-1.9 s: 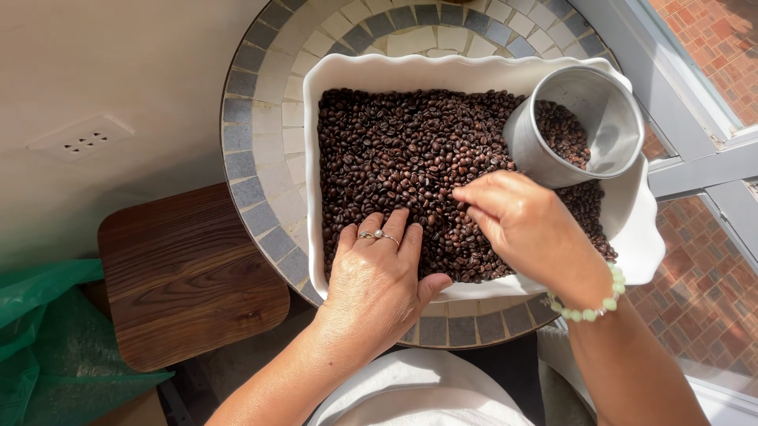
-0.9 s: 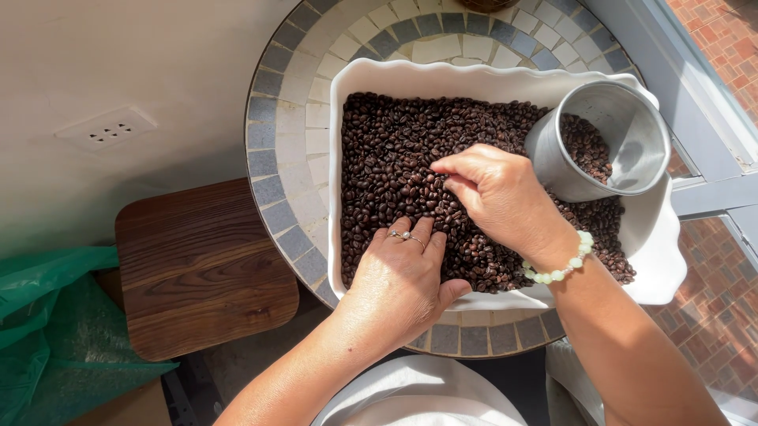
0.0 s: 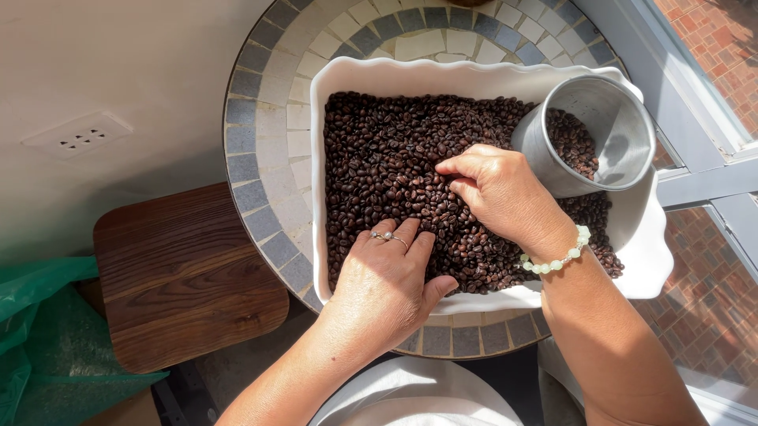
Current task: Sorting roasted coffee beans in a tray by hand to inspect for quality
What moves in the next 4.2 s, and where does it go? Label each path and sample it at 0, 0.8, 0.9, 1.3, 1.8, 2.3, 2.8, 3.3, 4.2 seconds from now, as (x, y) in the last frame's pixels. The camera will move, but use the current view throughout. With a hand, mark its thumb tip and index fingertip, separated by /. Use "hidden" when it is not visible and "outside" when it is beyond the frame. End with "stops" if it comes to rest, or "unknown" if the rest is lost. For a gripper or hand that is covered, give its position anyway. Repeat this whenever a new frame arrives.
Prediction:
handful of roasted coffee beans: hidden hidden hidden hidden hidden hidden hidden (413, 170) (452, 199)
left hand: (456, 283)/(426, 248) (450, 275)/(426, 221) (450, 274)/(426, 220) (450, 274)/(427, 220) (449, 274)/(425, 221) (452, 275)/(430, 228) (427, 259)/(381, 191) (410, 164)/(389, 160) (395, 126)/(457, 165)
right hand: (452, 183)/(439, 170) (459, 182)/(441, 174) (457, 183)/(443, 177) (470, 172)/(458, 170) (457, 189)/(444, 180) (468, 169)/(465, 169) (482, 178)/(464, 161) (444, 181)/(405, 144) (485, 220)/(456, 179)

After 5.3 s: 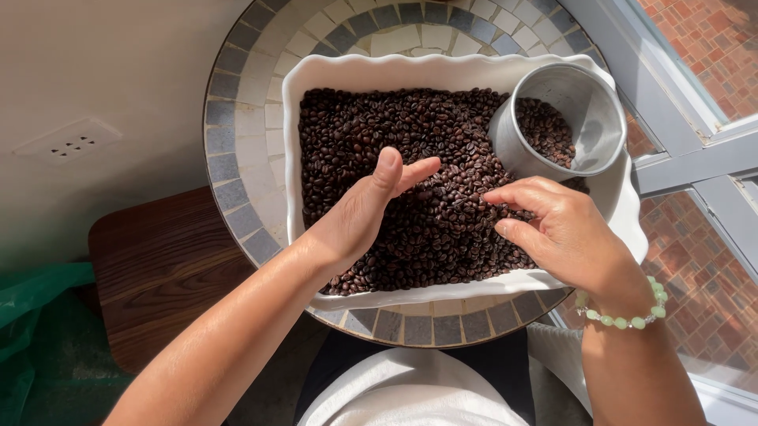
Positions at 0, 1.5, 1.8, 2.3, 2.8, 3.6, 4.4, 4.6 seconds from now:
left hand: (388, 151)/(438, 162) (405, 255)/(367, 205) (403, 258)/(370, 207) (403, 259)/(378, 213) (408, 260)/(380, 222) (412, 259)/(392, 223) (410, 260)/(386, 228) (410, 258)/(385, 228)
right hand: (500, 221)/(486, 199) (480, 215)/(468, 206) (420, 205)/(406, 199) (442, 180)/(430, 173) (444, 174)/(436, 160) (430, 194)/(423, 186) (358, 130)/(347, 126) (363, 135)/(365, 138)

